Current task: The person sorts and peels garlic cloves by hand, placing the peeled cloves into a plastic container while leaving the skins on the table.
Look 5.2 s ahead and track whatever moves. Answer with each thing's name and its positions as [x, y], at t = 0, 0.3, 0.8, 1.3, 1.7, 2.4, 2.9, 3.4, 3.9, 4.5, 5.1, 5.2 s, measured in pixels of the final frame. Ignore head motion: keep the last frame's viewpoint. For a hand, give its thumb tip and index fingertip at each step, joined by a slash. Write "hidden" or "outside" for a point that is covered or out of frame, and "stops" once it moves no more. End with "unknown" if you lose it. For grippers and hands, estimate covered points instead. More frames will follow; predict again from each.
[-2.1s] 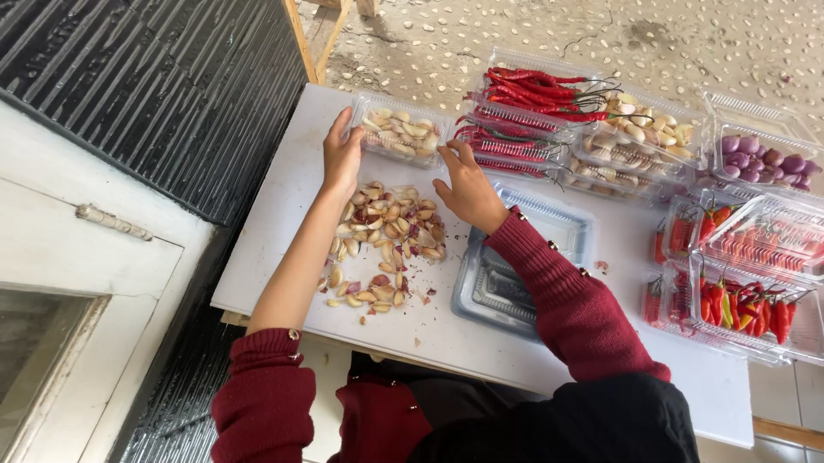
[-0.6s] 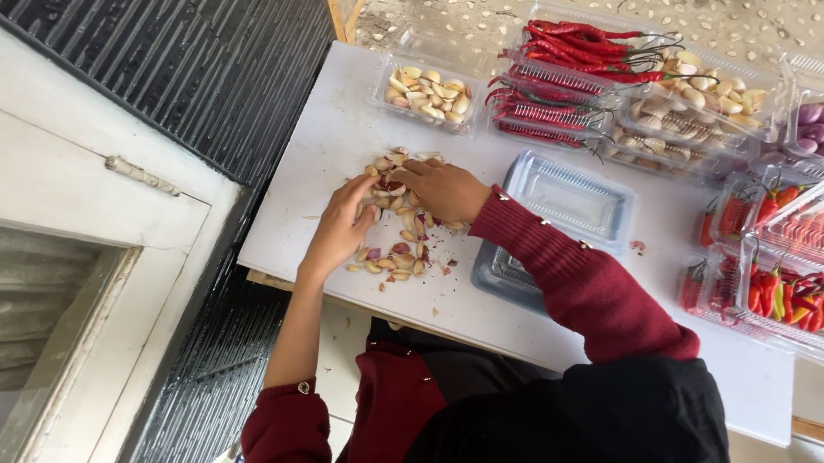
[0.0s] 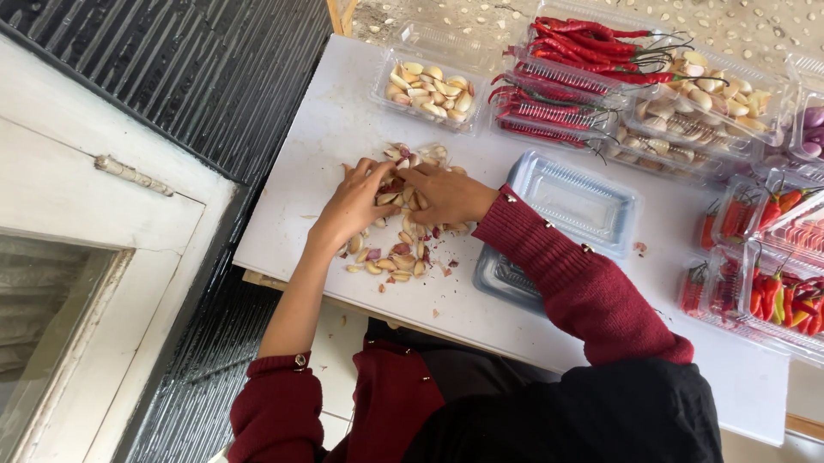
handful of tan garlic cloves: hidden [412, 196] [414, 186] [453, 190] [488, 204] [610, 222] [603, 231] [595, 233] [588, 240] [593, 240] [601, 231] [601, 224]
handful of pale garlic cloves: hidden [390, 193] [389, 188] [380, 189] [420, 210] [573, 227] [565, 228] [557, 229] [549, 221] [539, 211] [489, 170] [493, 173]
left hand: [399, 213]/[395, 170] [397, 212]/[401, 173] [406, 208]/[406, 192] [395, 182]/[397, 174] [434, 189]/[446, 195] [596, 210]/[582, 236] [587, 234]/[569, 256] [581, 237]/[589, 229] [582, 245]/[594, 235] [566, 217]/[572, 212] [515, 161]/[504, 173] [517, 160]/[515, 178]
right hand: [413, 216]/[397, 173] [417, 218]/[400, 182] [412, 199]/[399, 188] [437, 182]/[432, 185] [486, 180]/[471, 192] [625, 192]/[597, 195] [609, 204]/[585, 199] [601, 207]/[588, 195] [591, 208]/[573, 201] [597, 206]/[579, 200] [605, 203]/[587, 195] [613, 200]/[591, 189]

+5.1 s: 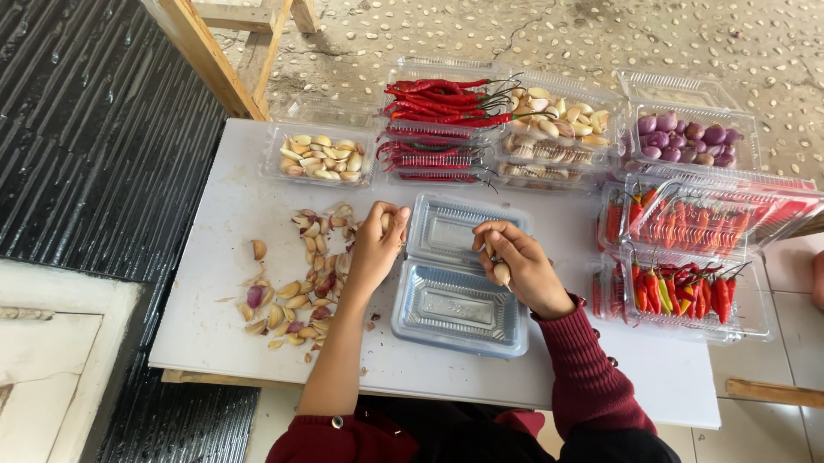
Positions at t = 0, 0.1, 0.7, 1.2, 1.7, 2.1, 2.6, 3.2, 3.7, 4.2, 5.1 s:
stack of open bluish plastic containers: [463, 274] [463, 274] [461, 275] [463, 270] [465, 257] [464, 250] stops
handful of tan garlic cloves: [497, 260] [496, 254] [495, 253] [492, 255] [496, 235] [478, 243] [476, 240] [454, 244] [447, 266] [450, 277] [442, 270]
handful of pale garlic cloves: [386, 223] [390, 225] hidden hidden [383, 221] [397, 226] [398, 232] [419, 232] [418, 243] [428, 248] [394, 244]
left hand: [406, 210]/[402, 222] [407, 210]/[412, 225] [421, 237]/[401, 242] [416, 234]/[399, 238] [403, 212]/[396, 225] [393, 208]/[398, 212] [396, 203]/[405, 207] [416, 226]/[431, 219] [428, 248]/[432, 237] [422, 262]/[428, 244] [426, 254]/[429, 234]
right hand: [495, 233]/[477, 229] [500, 229]/[479, 223] [498, 273]/[484, 243] [497, 253]/[480, 243] [495, 244]/[480, 219] [482, 238]/[466, 226] [478, 237]/[459, 223] [451, 252]/[430, 241] [449, 270]/[439, 265] [443, 288]/[438, 272] [436, 266]/[427, 251]

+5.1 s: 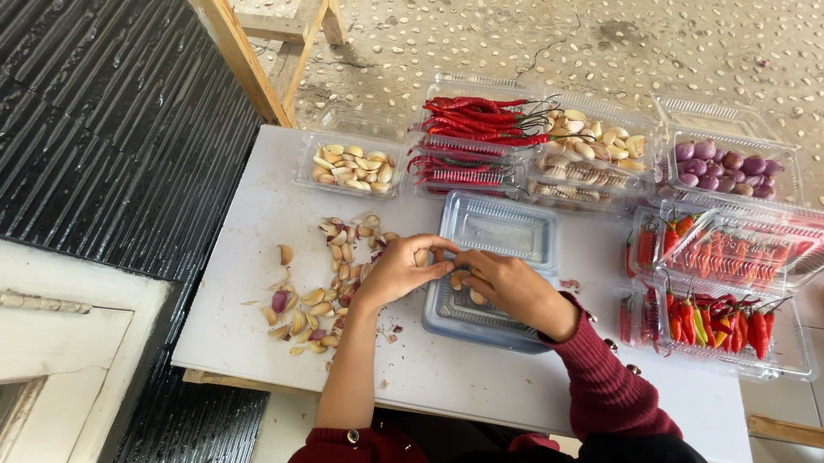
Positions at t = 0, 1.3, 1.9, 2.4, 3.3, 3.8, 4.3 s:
handful of tan garlic cloves: [470, 287] [471, 280] [472, 285] [468, 285] [456, 293] [453, 300] [457, 288]
handful of pale garlic cloves: [424, 257] [405, 244] [407, 245] [405, 253] [425, 254] [436, 249] [442, 247]
left hand: [456, 270]/[459, 249] [412, 220]/[426, 205] [418, 226]/[426, 206] [408, 240]/[422, 220] [432, 233]/[438, 225] [440, 235]/[452, 233] [446, 243]/[456, 238]
right hand: [463, 282]/[455, 267] [486, 294]/[479, 284] [486, 301]/[473, 292] [490, 296]/[473, 295] [457, 306]/[447, 298] [455, 306]/[445, 301] [480, 298]/[475, 295]

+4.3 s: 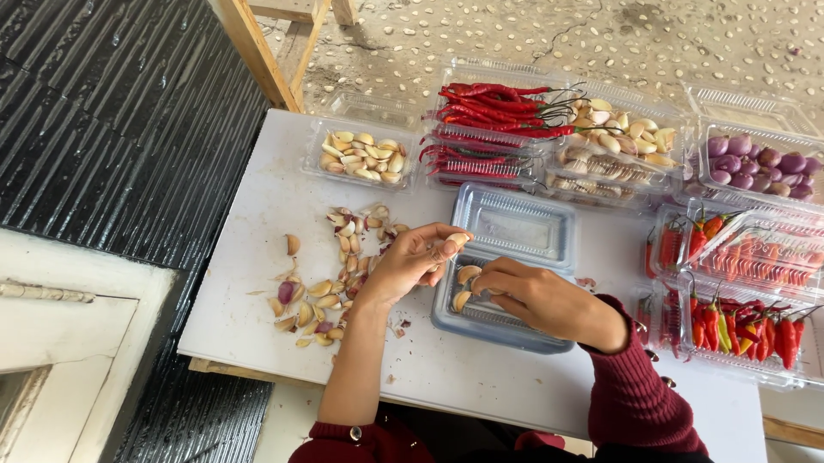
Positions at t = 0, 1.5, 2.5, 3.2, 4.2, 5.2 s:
handful of pale garlic cloves: [452, 244] [466, 258] [443, 265] [425, 230] [441, 240] [478, 284]
left hand: [457, 241]/[466, 235] [465, 257]/[470, 247] [473, 268]/[475, 271] [424, 248]/[447, 211] [450, 249]/[461, 205] [476, 297]/[499, 242]
right hand: [491, 299]/[485, 296] [476, 304]/[467, 295] [501, 303]/[483, 266] [495, 312]/[488, 299] [490, 307]/[487, 286] [493, 291]/[492, 283]

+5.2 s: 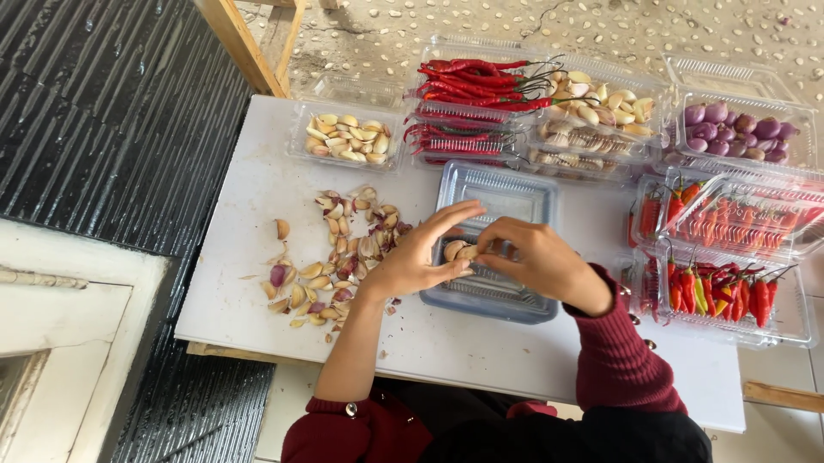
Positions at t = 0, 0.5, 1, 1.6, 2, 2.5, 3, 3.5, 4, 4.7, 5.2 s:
left hand: [464, 266]/[485, 210] [466, 277]/[462, 271] [466, 276]/[457, 273] [457, 249]/[465, 242] [460, 256]/[465, 247] [452, 229]/[455, 228] [366, 204]/[369, 193] [370, 221]/[375, 201] [365, 206]/[374, 201] [387, 212]/[392, 199] [386, 219]/[389, 203]
right hand: [481, 260]/[480, 252] [488, 276]/[492, 271] [484, 274]/[484, 268] [489, 267]/[486, 255] [480, 274]/[476, 260] [476, 280]/[471, 263] [477, 259]/[471, 250] [428, 252]/[422, 241] [398, 241]/[394, 224] [401, 207]/[396, 212] [420, 213]/[420, 215]

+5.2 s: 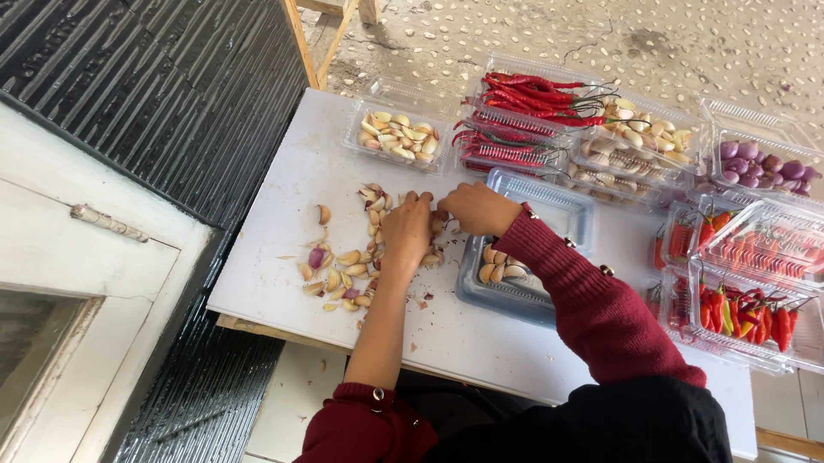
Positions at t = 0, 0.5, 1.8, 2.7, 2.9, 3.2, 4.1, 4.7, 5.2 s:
few garlic cloves: hidden hidden [399, 179] [489, 228] [489, 226] [508, 226] [528, 244] [515, 254] [514, 253]
single garlic clove: hidden [433, 210] hidden [552, 251] [555, 253] [553, 256] [543, 266] stops
left hand: [424, 219]/[427, 205] [418, 211]/[414, 209] [400, 171]/[408, 194] [486, 230]/[509, 205] [478, 246]/[508, 204] [505, 232]/[524, 211] [528, 253]/[535, 234] [522, 256]/[527, 250] [523, 253]/[530, 249]
right hand: [457, 217]/[456, 219] [452, 221]/[459, 226] [444, 206]/[448, 196] [554, 259]/[553, 244] [558, 262]/[559, 248] [558, 259]/[560, 252] [551, 271]/[546, 266] [563, 254]/[552, 245] [570, 264]/[561, 253]

